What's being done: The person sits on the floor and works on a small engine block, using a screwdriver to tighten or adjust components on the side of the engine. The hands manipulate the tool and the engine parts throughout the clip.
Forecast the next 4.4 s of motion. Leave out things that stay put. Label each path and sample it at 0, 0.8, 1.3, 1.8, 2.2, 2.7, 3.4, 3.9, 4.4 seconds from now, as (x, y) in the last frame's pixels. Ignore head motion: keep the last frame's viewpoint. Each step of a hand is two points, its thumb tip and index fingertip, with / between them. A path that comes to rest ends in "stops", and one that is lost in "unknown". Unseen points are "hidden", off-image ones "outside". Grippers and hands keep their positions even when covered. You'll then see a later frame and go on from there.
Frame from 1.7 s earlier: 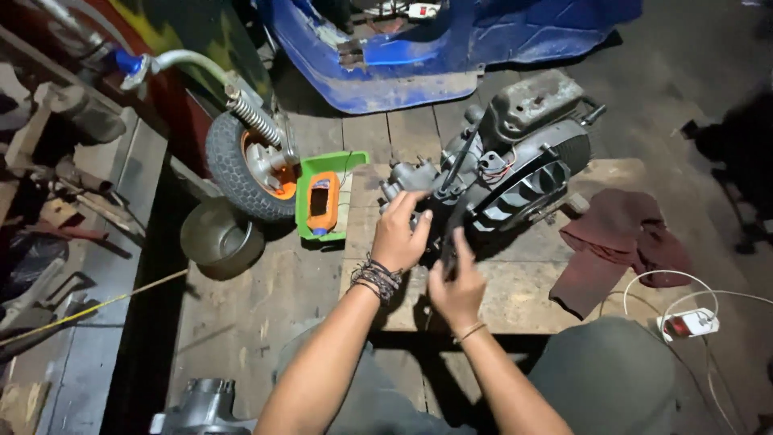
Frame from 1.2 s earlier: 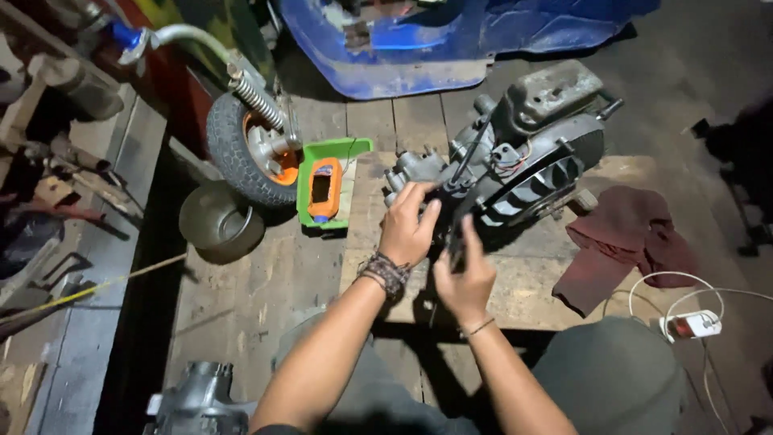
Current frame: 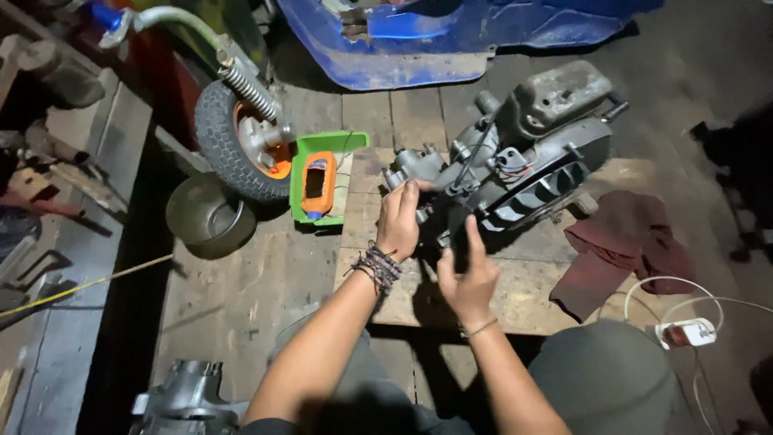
dark pointed metal tool: (459, 233) (474, 225) (489, 213) (465, 222) (481, 219) (488, 217) (460, 197) (422, 178) (427, 181)
left hand: (409, 182)/(437, 190) (422, 193)/(442, 195) (444, 202)/(440, 194) (445, 204)/(442, 194) (442, 205)/(439, 193) (447, 221)/(446, 191) (448, 214)/(448, 202) (406, 181)/(407, 169) (414, 191)/(421, 185)
right hand: (452, 253)/(472, 221) (468, 247)/(495, 205) (480, 236)/(513, 196) (459, 243)/(482, 210) (476, 241)/(501, 205) (474, 237)/(501, 202) (443, 236)/(477, 177) (526, 175)/(524, 145) (534, 164)/(531, 146)

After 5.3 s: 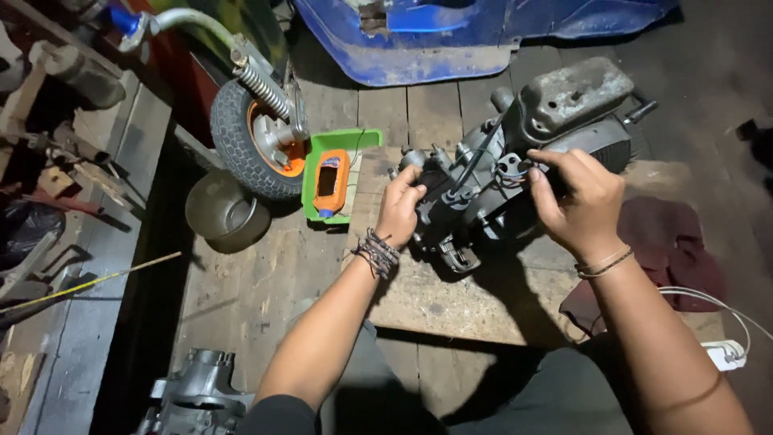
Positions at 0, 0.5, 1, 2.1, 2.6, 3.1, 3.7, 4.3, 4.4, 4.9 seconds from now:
dark pointed metal tool: (432, 181) (441, 194) (443, 206) (428, 196) (428, 194) (428, 201) (444, 208) (431, 201) (433, 208) (427, 204)
left hand: (423, 188)/(431, 189) (426, 199)/(434, 196) (434, 203)/(442, 193) (443, 205)/(441, 189) (453, 211)/(440, 194) (432, 200)/(440, 191) (454, 215)/(465, 206) (430, 202)/(442, 194) (450, 212)/(464, 206) (434, 205)/(446, 193)
right hand: (535, 168)/(529, 156) (536, 167)/(529, 156) (533, 168)/(528, 154) (533, 175)/(526, 157) (531, 174)/(525, 157) (531, 174)/(525, 157) (526, 177)/(522, 157) (511, 180)/(510, 163) (495, 184)/(494, 166) (505, 180)/(516, 147)

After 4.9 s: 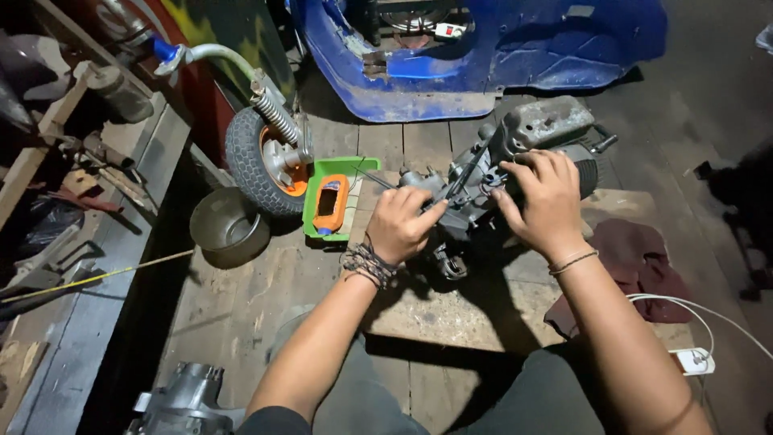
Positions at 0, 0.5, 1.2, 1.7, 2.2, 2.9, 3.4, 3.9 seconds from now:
dark pointed metal tool: (428, 210) (429, 212) (435, 212) (447, 212) (439, 210) stops
left hand: (433, 211)/(444, 201) (440, 210)/(446, 202) (437, 205)/(442, 203) (451, 208)/(456, 203) (445, 209)/(450, 201) (437, 209)/(445, 195) (451, 211)/(458, 204) (442, 213)/(448, 198)

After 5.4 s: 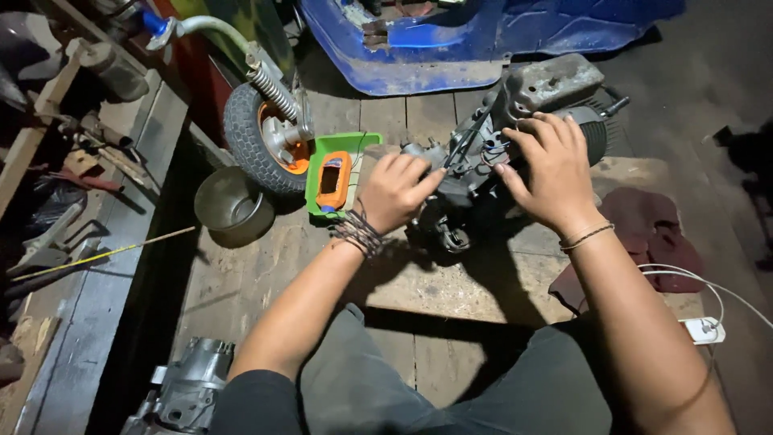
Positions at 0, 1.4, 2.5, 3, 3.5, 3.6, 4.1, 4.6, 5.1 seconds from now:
dark pointed metal tool: (435, 184) (425, 176) (424, 176) (426, 176) (426, 181) (432, 186) (422, 178) (433, 182) (423, 174)
left hand: (436, 173)/(442, 168) (428, 173)/(432, 158) (427, 169)/(429, 158) (434, 170)/(438, 164) (425, 171)/(434, 162) (432, 180)/(444, 170) (421, 169)/(429, 163) (432, 174)/(441, 171) (426, 166)/(434, 161)

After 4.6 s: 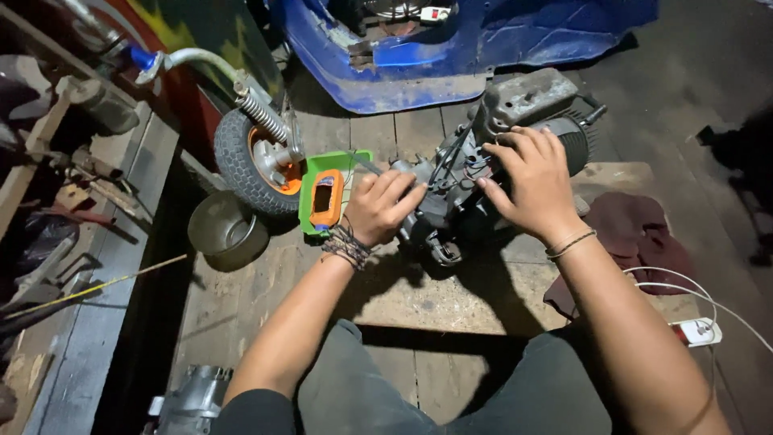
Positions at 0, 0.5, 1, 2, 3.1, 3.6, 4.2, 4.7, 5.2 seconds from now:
left hand: (416, 190)/(425, 186) (410, 182)/(418, 176) (411, 181)/(419, 169) (415, 191)/(419, 176) (406, 183)/(415, 173) (416, 187)/(423, 181) (416, 187)/(422, 180) (406, 179)/(413, 172) (412, 182)/(418, 175)

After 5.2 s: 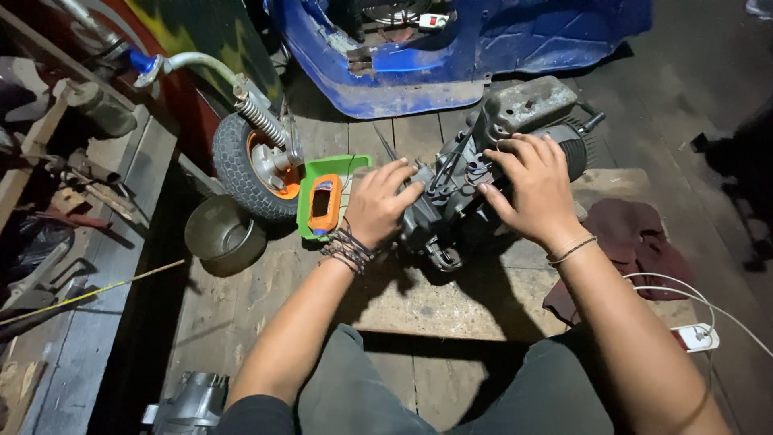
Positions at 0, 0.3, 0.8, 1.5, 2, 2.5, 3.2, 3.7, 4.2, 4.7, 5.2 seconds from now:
left hand: (415, 187)/(421, 180) (417, 188)/(422, 184) (412, 187)/(418, 181) (418, 207)/(419, 181) (419, 201)/(419, 179) (417, 198)/(420, 178) (418, 197)/(422, 179) (418, 190)/(420, 176) (425, 194)/(424, 176) stops
right hand: (482, 188)/(487, 151) (482, 188)/(487, 151) (483, 189)/(486, 152) (482, 188)/(487, 152) (483, 187)/(488, 151) (483, 188)/(488, 151) (483, 188)/(488, 152) (484, 190)/(490, 154) (459, 200)/(455, 160) stops

